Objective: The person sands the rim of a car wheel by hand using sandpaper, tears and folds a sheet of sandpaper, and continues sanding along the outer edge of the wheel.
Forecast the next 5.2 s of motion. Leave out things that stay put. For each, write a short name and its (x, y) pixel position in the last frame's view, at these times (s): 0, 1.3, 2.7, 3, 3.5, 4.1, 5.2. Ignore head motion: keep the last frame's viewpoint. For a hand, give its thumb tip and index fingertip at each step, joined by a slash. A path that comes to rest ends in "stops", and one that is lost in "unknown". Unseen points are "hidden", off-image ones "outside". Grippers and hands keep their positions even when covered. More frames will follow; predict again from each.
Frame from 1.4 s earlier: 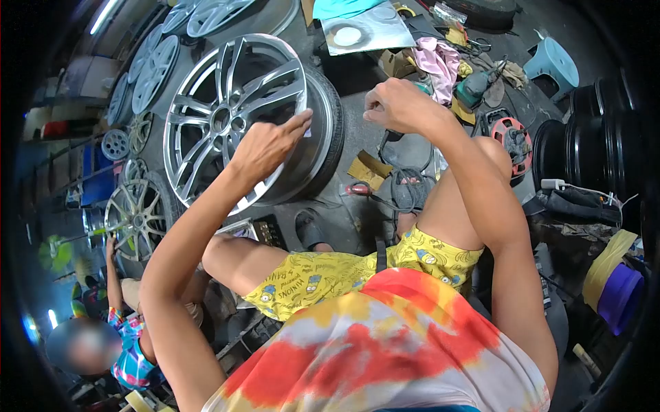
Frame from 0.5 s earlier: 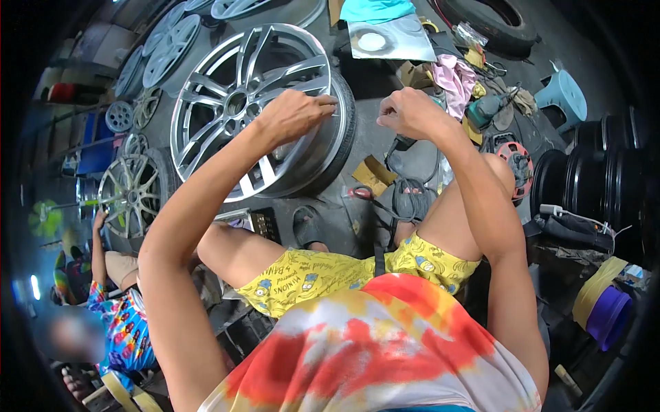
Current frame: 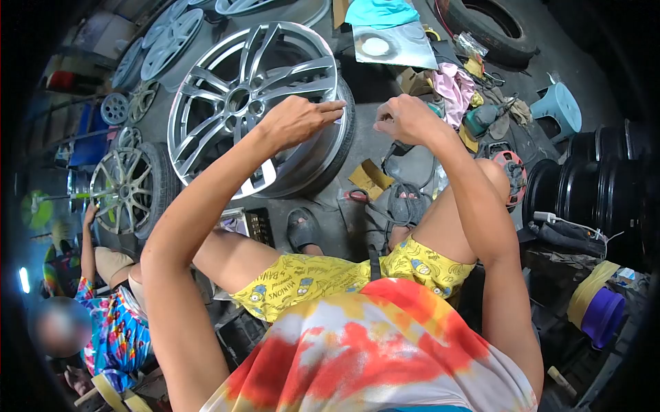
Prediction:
small purple piece of sandpaper: (338, 119) (329, 184) (341, 110) (326, 121) (330, 105) (325, 120) (325, 120)
left hand: (320, 118)/(340, 107) (328, 181)/(330, 174) (306, 145)/(286, 138) (303, 128)/(289, 135) (297, 134)/(288, 135) stops
right hand: (380, 124)/(384, 118) (346, 80)/(351, 99) (334, 113)/(337, 102) (327, 138)/(315, 121) (328, 117)/(324, 106) (321, 130)/(318, 122) (325, 135)/(319, 123)

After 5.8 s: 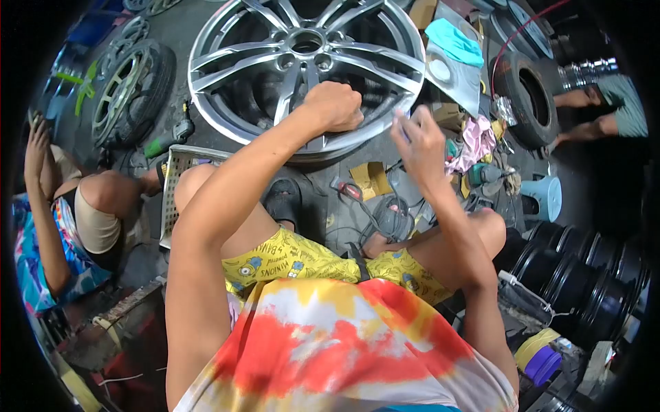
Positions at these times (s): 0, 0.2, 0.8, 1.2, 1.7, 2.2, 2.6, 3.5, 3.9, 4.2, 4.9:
small purple piece of sandpaper: (404, 126) (406, 121) (414, 108) (399, 119) (408, 113) (398, 127) (406, 117) (409, 108) (404, 120) (405, 119) (400, 123)
right hand: (396, 122)/(399, 110) (397, 119)/(402, 111) (405, 117)/(408, 104) (396, 129)/(398, 117) (402, 128)/(403, 114) (387, 136)/(391, 123) (393, 128)/(403, 115) (404, 116)/(412, 107) (403, 121)/(410, 111) (404, 123)/(405, 114) (398, 122)/(399, 115)

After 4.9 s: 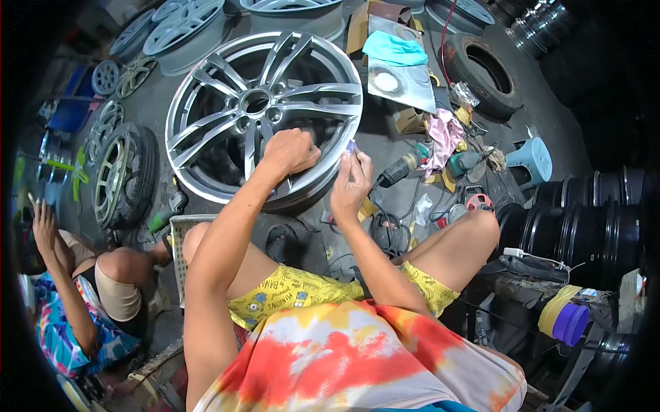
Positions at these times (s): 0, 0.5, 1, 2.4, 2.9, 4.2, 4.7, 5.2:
small purple piece of sandpaper: (351, 147) (358, 133) (357, 124) (351, 143) (347, 144) (337, 155) (334, 157) hidden
right hand: (347, 147)/(348, 140) (354, 139)/(355, 133) (357, 131)/(358, 120) (350, 148)/(352, 136) (346, 151)/(347, 139) (341, 159)/(337, 147) (339, 168)/(332, 156) (382, 113)/(380, 107)

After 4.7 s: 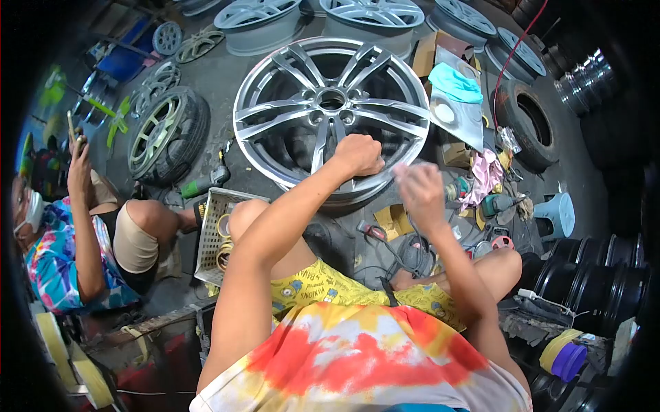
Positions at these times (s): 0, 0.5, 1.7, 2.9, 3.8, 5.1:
small purple piece of sandpaper: (400, 169) hidden hidden hidden (419, 191) (429, 152)
left hand: (378, 158)/(367, 156) (380, 159)/(367, 156) (380, 158)/(368, 157) (380, 158)/(369, 155) (418, 164)/(383, 157) (380, 190)/(366, 169)
right hand: (402, 180)/(398, 167) (446, 141)/(445, 135) (399, 203)/(403, 201) (388, 197)/(388, 191) (417, 189)/(415, 189) (423, 145)/(423, 150)

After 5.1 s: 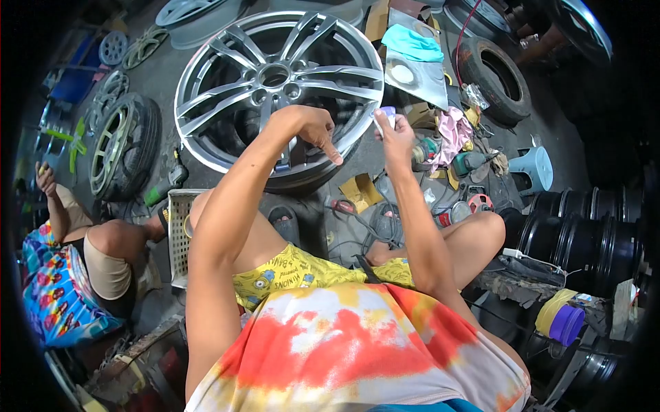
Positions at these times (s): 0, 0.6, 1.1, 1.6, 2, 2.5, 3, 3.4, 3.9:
small purple piece of sandpaper: (386, 115) (384, 116) (381, 122) (375, 136) (370, 139) (383, 120) (367, 141) (360, 148) (378, 129)
right hand: (379, 109)/(379, 114) (371, 111)/(380, 126) (370, 116)/(381, 130) (361, 126)/(370, 141) (356, 129)/(358, 137) (369, 114)/(370, 128) (353, 133)/(356, 142) (352, 134)/(354, 145) (365, 122)/(367, 133)

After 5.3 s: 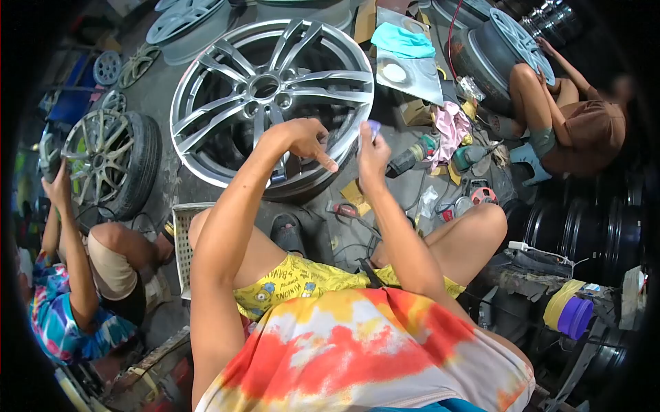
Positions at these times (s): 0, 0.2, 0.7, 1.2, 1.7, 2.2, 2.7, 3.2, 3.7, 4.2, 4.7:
small purple piece of sandpaper: (372, 129) (376, 116) (373, 126) (370, 136) (376, 127) (378, 132) (376, 133) (371, 141) (376, 131) (371, 131) (362, 149)
right hand: (366, 121)/(355, 137) (374, 109)/(356, 123) (362, 131)/(337, 136) (360, 127)/(353, 142) (363, 118)/(362, 131) (364, 119)/(370, 127) (362, 120)/(367, 132) (356, 129)/(361, 141) (363, 120)/(366, 130) (359, 117)/(362, 131) (348, 137)/(356, 148)

